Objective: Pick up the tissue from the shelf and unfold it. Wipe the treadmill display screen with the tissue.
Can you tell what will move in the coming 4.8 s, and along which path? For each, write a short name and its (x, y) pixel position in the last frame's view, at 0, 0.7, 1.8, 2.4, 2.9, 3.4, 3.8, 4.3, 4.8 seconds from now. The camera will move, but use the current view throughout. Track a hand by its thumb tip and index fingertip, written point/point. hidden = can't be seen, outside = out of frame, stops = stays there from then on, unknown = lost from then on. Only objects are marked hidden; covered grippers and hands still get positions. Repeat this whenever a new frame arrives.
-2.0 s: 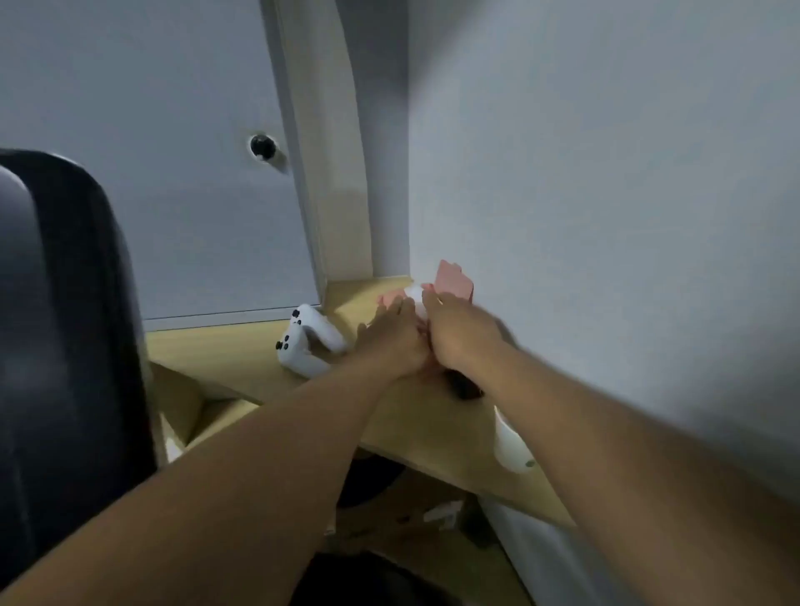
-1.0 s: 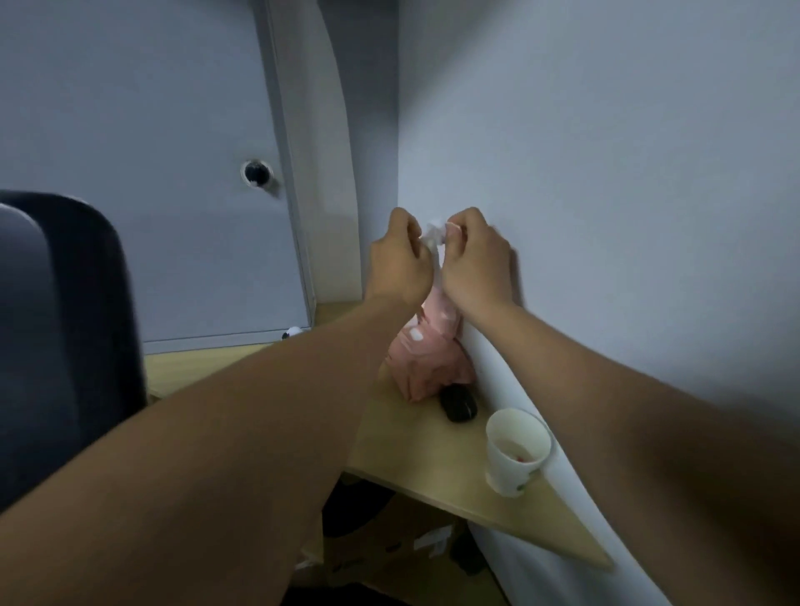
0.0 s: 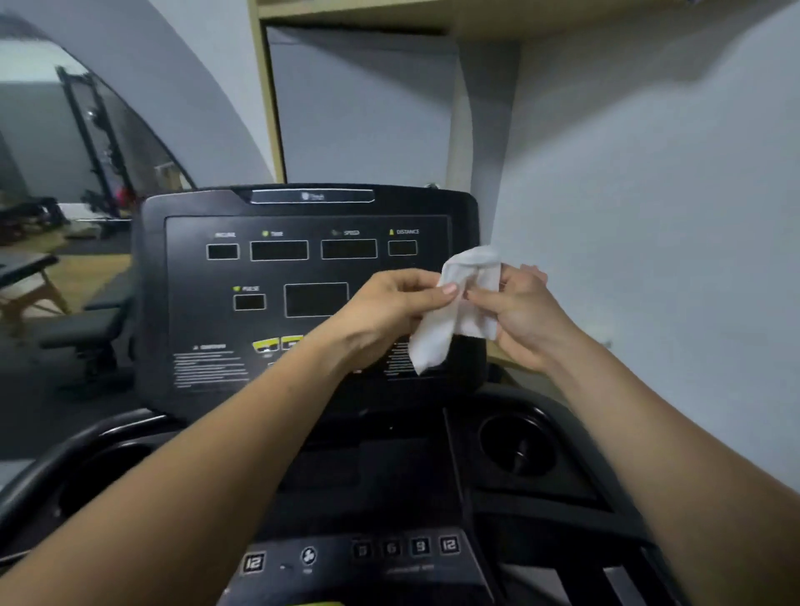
white tissue: (458, 304) (240, 432) (265, 322) (224, 264) (203, 254) (184, 247) (177, 375) (187, 236) (235, 249)
left hand: (459, 294)/(456, 297) (209, 388)/(213, 419) (203, 311)/(231, 294) (178, 238)/(189, 218) (181, 233)/(189, 199) (117, 220)/(152, 217) (134, 253)/(150, 240) (101, 261)/(152, 253) (223, 309)/(200, 262)
right hand: (462, 288)/(452, 278) (292, 383)/(274, 401) (303, 285)/(287, 283) (252, 212)/(258, 222) (195, 242)/(198, 205) (171, 246)/(169, 193) (172, 389)/(157, 341) (173, 240)/(173, 186) (210, 262)/(219, 204)

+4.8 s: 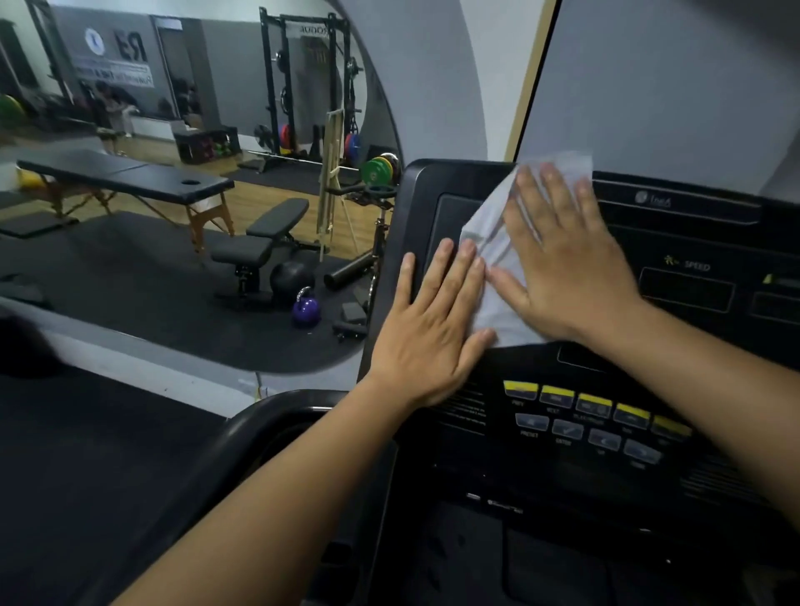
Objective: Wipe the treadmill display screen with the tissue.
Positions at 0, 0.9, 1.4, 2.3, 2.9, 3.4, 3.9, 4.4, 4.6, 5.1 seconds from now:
white tissue: (522, 252) (491, 298) (477, 218) (493, 294) (482, 248) (524, 226) (594, 253) (621, 353) (686, 262) (716, 348)
left hand: (484, 325)/(469, 258) (494, 329)/(483, 260) (470, 212)/(468, 153) (486, 297)/(480, 233) (469, 245)/(460, 183) (534, 190)/(523, 136) (601, 242)/(595, 169) (621, 347)/(621, 276) (698, 247)/(694, 174) (717, 333)/(725, 260)
right hand: (488, 262)/(514, 186) (476, 332)/(493, 252) (476, 228)/(494, 155) (479, 307)/(497, 238) (462, 262)/(483, 190) (527, 213)/(548, 144) (583, 269)/(614, 193) (607, 364)/(634, 298) (679, 270)/(714, 202) (697, 346)/(742, 282)

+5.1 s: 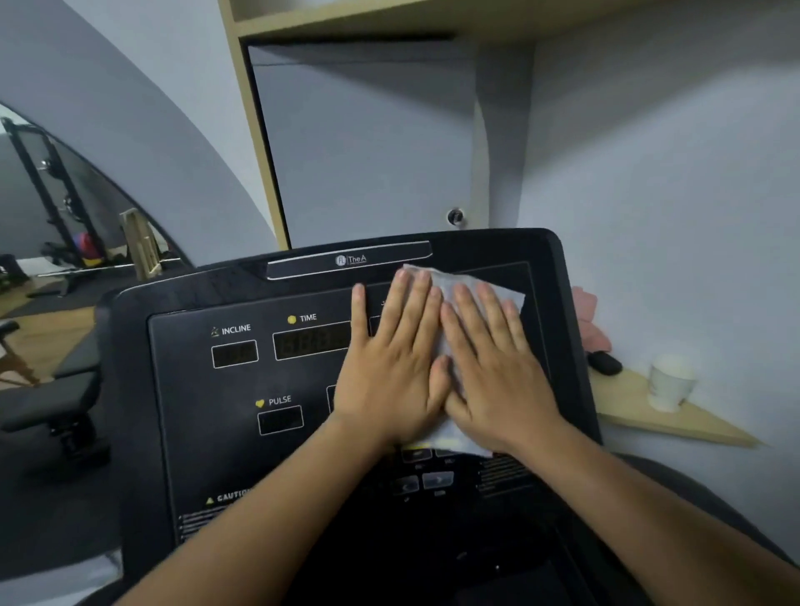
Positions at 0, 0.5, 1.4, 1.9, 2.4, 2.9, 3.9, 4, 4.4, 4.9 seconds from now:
white tissue: (452, 362) (501, 390) (469, 306) (361, 337) (268, 393) (178, 352) (515, 304) (526, 304) (428, 309) (197, 351)
left hand: (444, 351)/(429, 289) (490, 380)/(480, 318) (452, 296)/(444, 237) (342, 339)/(321, 279) (245, 396)/(217, 338) (178, 358)/(155, 297) (526, 301)/(503, 236) (537, 300)/(516, 237) (409, 303)/(401, 245) (168, 353)/(145, 292)
right hand: (442, 364)/(450, 300) (486, 392)/(500, 331) (454, 314)/(466, 246) (348, 351)/(346, 277) (252, 412)/(241, 338) (169, 352)/(134, 276) (518, 305)/(529, 237) (527, 303)/(542, 239) (414, 311)/(430, 246) (180, 365)/(178, 284)

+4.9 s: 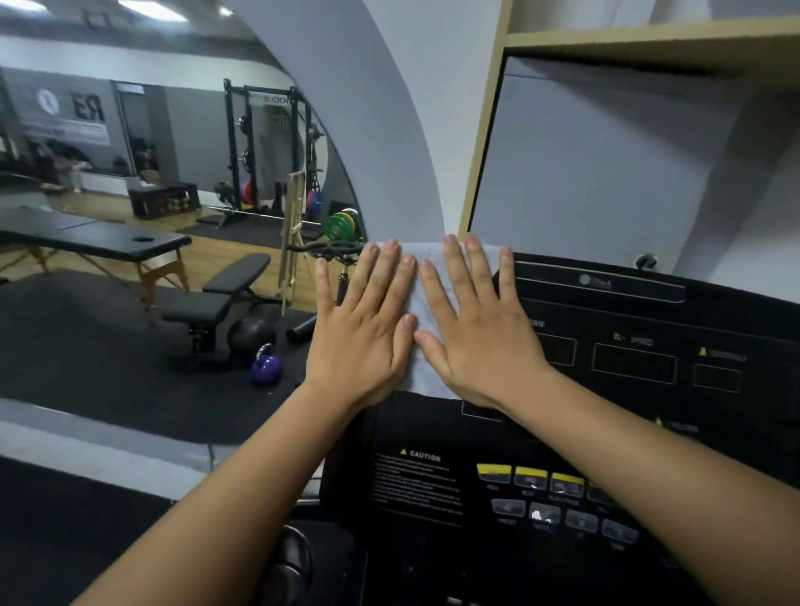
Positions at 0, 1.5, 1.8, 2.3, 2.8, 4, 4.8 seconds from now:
white tissue: (428, 319) (413, 453) (416, 455) (411, 422) (443, 413) (538, 441) (575, 363)
left hand: (407, 313)/(402, 256) (415, 463)/(403, 392) (410, 476)/(403, 403) (403, 450)/(392, 369) (448, 459)/(431, 369) (536, 495)/(525, 385) (585, 447)/(559, 302)
right hand: (415, 326)/(429, 257) (411, 499)/(414, 412) (416, 513)/(410, 422) (405, 478)/(411, 386) (440, 481)/(442, 367) (537, 511)/(542, 395) (570, 439)/(578, 320)

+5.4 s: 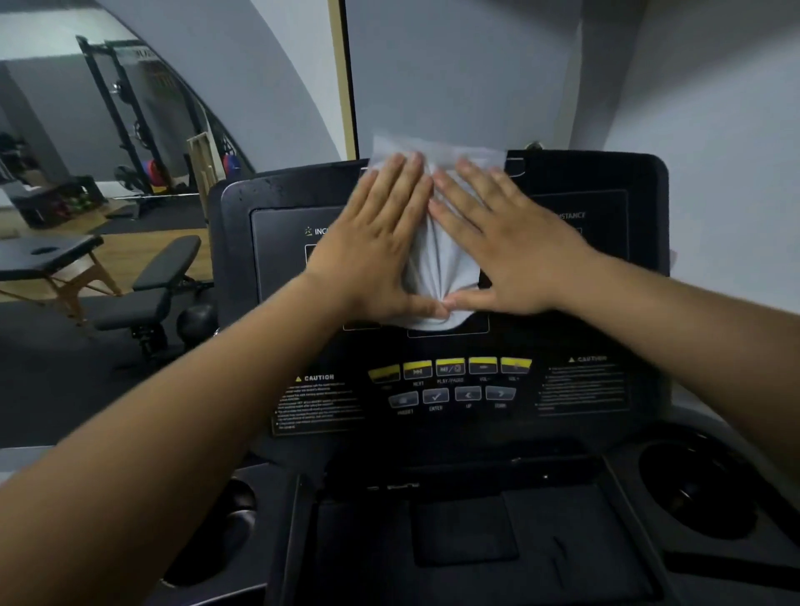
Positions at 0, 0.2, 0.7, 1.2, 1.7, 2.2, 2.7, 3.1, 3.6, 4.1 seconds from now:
white tissue: (436, 234) (437, 237) (477, 372) (529, 253) (558, 364) (566, 236) (592, 358) (626, 248) (609, 363) (617, 229)
left hand: (454, 307)/(419, 169) (456, 302)/(420, 174) (496, 440)/(461, 333) (556, 327)/(500, 203) (559, 419)/(529, 314) (560, 306)/(552, 154) (598, 445)/(580, 311) (638, 328)/(623, 179) (619, 450)/(604, 323) (618, 314)/(615, 158)
right hand: (443, 299)/(434, 191) (442, 293)/(435, 190) (483, 436)/(476, 347) (542, 328)/(520, 215) (601, 415)/(555, 326) (563, 307)/(568, 170) (596, 429)/(604, 314) (621, 327)/(636, 182) (637, 445)/(619, 336) (629, 309)/(619, 163)

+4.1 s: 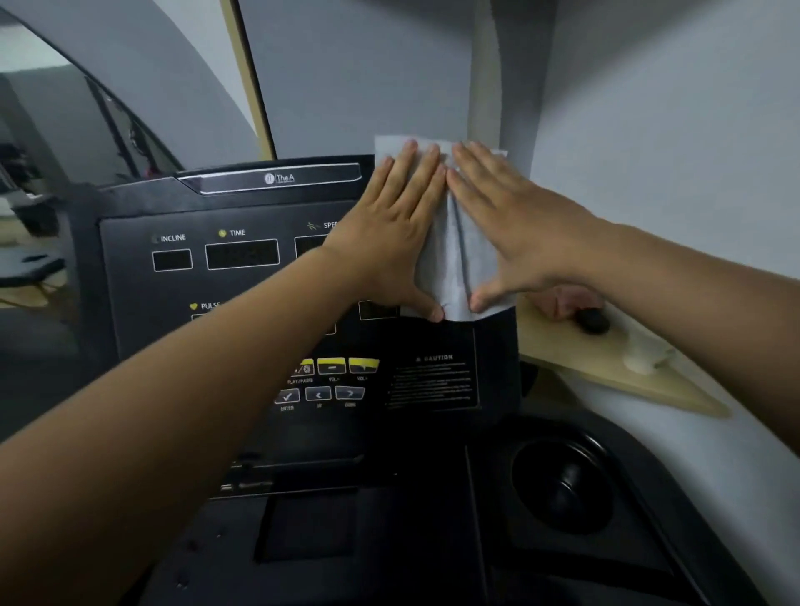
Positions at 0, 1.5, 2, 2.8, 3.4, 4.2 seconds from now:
white tissue: (448, 230) (436, 243) (423, 271) (461, 332) (418, 372) (349, 370)
left hand: (452, 313)/(441, 160) (449, 310)/(421, 169) (435, 340)/(412, 202) (461, 403)/(439, 277) (415, 437)/(386, 320) (346, 444)/(319, 328)
right hand: (465, 308)/(449, 165) (447, 325)/(436, 182) (422, 339)/(426, 198) (491, 401)/(478, 274) (441, 456)/(429, 333) (371, 450)/(355, 337)

